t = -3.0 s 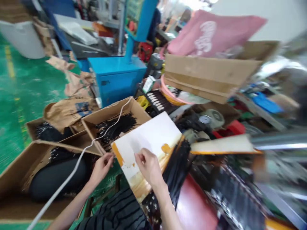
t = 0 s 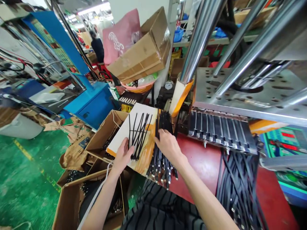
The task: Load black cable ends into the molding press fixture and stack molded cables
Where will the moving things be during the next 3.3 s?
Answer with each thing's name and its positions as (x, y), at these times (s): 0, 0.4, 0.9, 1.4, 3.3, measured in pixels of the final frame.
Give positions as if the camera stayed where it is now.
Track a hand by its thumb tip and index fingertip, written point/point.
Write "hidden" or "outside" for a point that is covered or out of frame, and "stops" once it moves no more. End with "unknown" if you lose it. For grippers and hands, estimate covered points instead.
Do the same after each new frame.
single flat black cable: hidden (177, 158) (199, 172) (194, 191) (196, 124)
single flat black cable: hidden hidden (222, 182) (227, 171) (227, 171)
left hand: (134, 144)/(129, 136) (168, 194)/(171, 186) (201, 194)/(201, 209) (199, 185)/(205, 197) (190, 115)/(192, 110)
right hand: (156, 139)/(157, 138) (181, 182)/(182, 191) (212, 211)/(215, 219) outside (203, 121)/(209, 130)

